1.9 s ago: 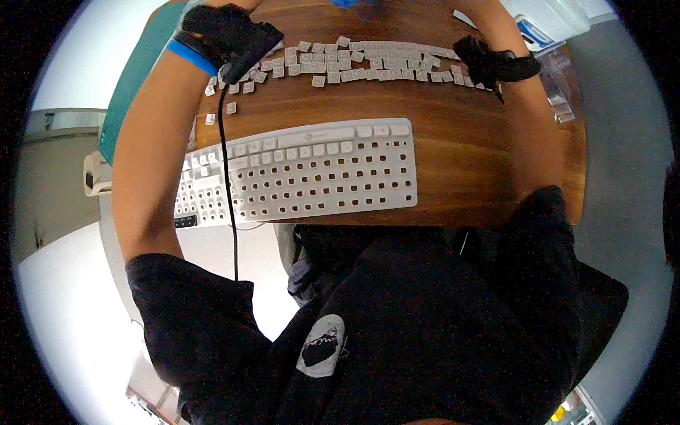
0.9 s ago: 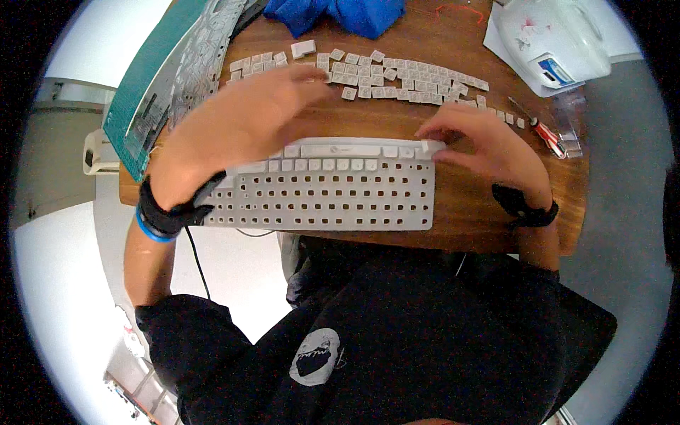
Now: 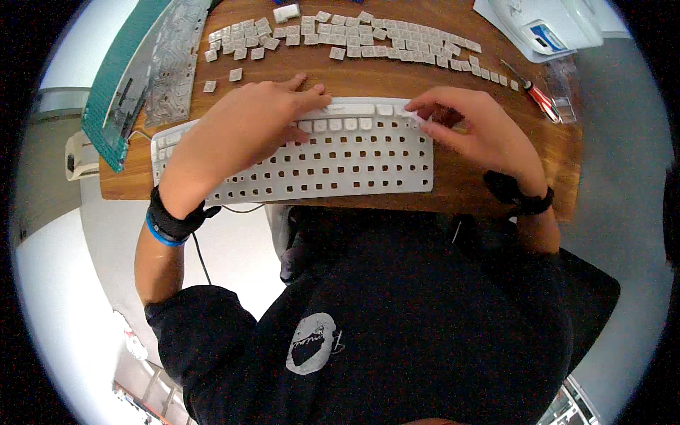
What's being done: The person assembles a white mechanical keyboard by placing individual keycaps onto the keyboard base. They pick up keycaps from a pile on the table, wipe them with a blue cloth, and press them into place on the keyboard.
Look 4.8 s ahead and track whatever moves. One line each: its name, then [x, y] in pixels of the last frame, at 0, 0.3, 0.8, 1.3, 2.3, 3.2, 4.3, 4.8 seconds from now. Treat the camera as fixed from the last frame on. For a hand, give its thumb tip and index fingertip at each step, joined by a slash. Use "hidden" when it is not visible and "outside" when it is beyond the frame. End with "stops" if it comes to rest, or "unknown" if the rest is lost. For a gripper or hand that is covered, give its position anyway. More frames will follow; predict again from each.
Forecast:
right hand: [424, 129]/[412, 106] [422, 133]/[413, 110] [424, 129]/[426, 115] [423, 130]/[419, 113] [433, 130]/[437, 118] [434, 134]/[433, 119] stops

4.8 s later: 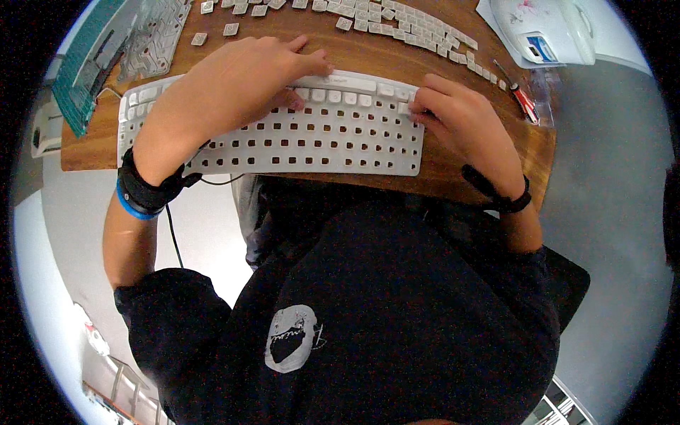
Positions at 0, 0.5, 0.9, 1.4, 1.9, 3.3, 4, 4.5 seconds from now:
left hand: [277, 92]/[319, 62] [282, 102]/[321, 64] [273, 105]/[307, 68] [258, 112]/[299, 75] [283, 126]/[321, 78] outside outside outside
right hand: [422, 115]/[425, 107] [410, 107]/[416, 99] [396, 108]/[401, 95] [365, 97]/[367, 78] [398, 123]/[400, 111] [408, 124]/[407, 110] [429, 102]/[430, 91] [433, 105]/[433, 97]

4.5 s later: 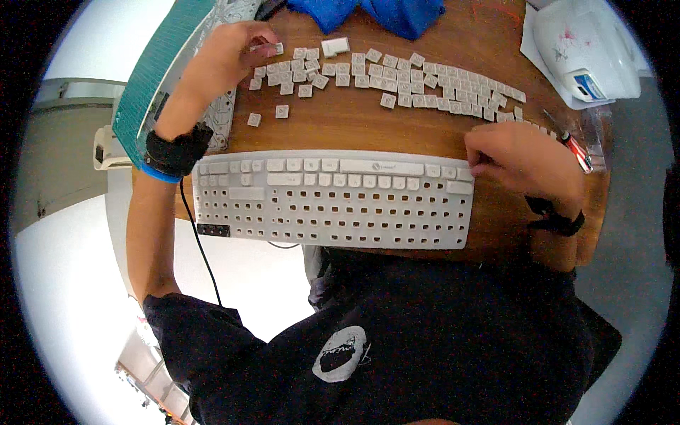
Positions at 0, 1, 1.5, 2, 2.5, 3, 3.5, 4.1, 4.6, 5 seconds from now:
small square white keycap: [277, 49] [327, 113] [346, 131] [363, 149] [362, 151] [360, 146] [367, 141] [321, 168] [306, 172] [283, 175]
long white keycap: hidden [296, 120] [314, 135] [331, 149] [313, 151] [306, 146] [217, 177] [205, 192] [205, 192] [208, 202]
left hand: [263, 52]/[271, 40] [316, 124]/[314, 107] [333, 166]/[335, 152] [332, 161]/[332, 139] [317, 173]/[316, 133] [307, 170]/[319, 132] [222, 191]/[221, 168] [205, 203]/[203, 183] [206, 207]/[202, 188] [210, 211]/[209, 198]
right hand: [478, 170]/[479, 161] [407, 149]/[397, 119] [357, 159]/[362, 139] [368, 163]/[355, 136] [368, 165]/[348, 135] [374, 156]/[350, 134] [380, 146]/[363, 137] [331, 173]/[325, 159] [316, 178]/[307, 165] [292, 176]/[279, 165]

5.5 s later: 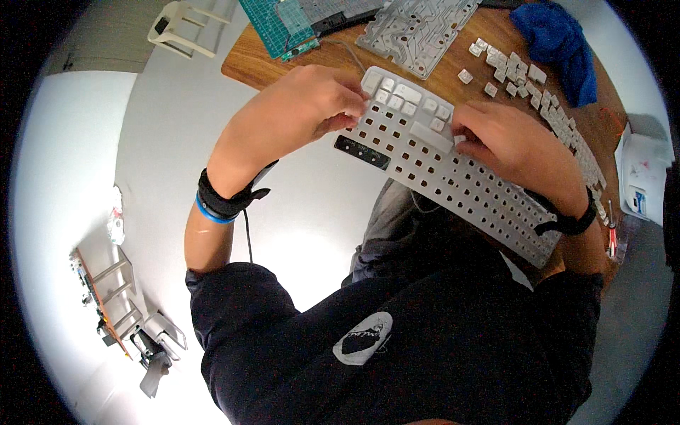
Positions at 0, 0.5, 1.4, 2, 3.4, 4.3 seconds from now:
right hand: [462, 148]/[463, 130] [461, 143]/[460, 127] [459, 137]/[461, 122] [460, 146]/[463, 130] [465, 140]/[443, 114] [467, 149]/[453, 125]

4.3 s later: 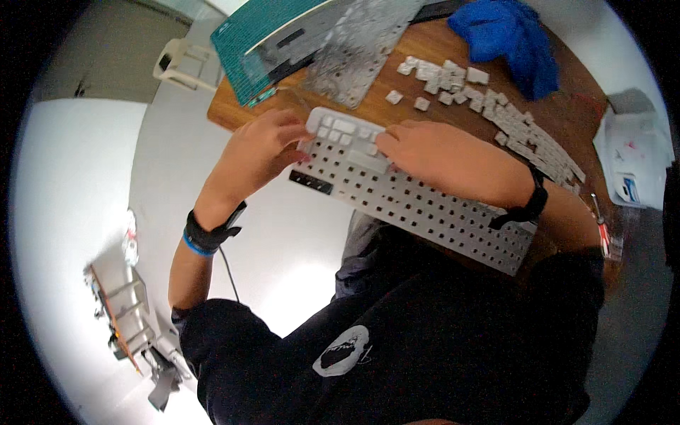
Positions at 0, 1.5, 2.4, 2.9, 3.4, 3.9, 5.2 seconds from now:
small square white keycap: hidden [350, 146] [325, 138] [327, 141] [328, 140] [323, 142] [348, 149]
right hand: [402, 165]/[387, 146] [357, 154]/[351, 139] [332, 147]/[327, 133] [334, 149]/[327, 136] [338, 146]/[323, 134] [329, 147]/[325, 134] [358, 153]/[346, 140]

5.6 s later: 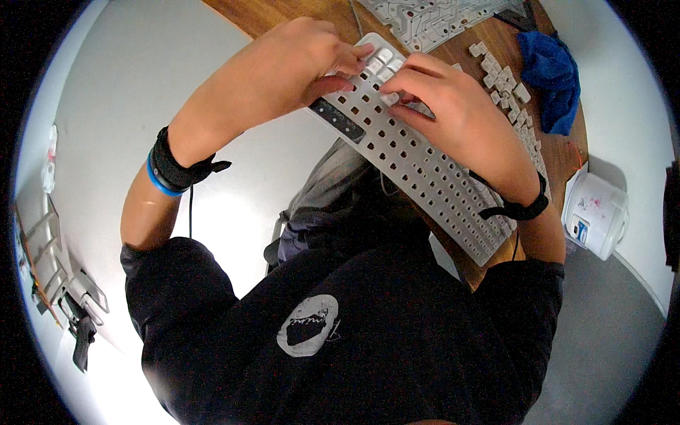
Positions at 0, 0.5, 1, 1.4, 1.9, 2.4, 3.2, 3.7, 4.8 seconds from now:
small square white keycap: [390, 99] [388, 89] [386, 77] [370, 74] [364, 77] [366, 75] hidden hidden hidden
left hand: [340, 85]/[352, 68] [337, 84]/[354, 68] [340, 84]/[353, 67] [347, 84]/[355, 69] [339, 81]/[349, 67] [348, 83]/[356, 66] [348, 81]/[355, 64] [333, 83]/[337, 73] [484, 62]/[502, 70]
right hand: [399, 109]/[394, 90] [394, 100]/[388, 82] [389, 91]/[381, 68] [382, 82]/[376, 66] [373, 76]/[373, 67] [375, 75]/[377, 65] [374, 76]/[367, 68] [370, 82]/[350, 64] [535, 73]/[534, 54]

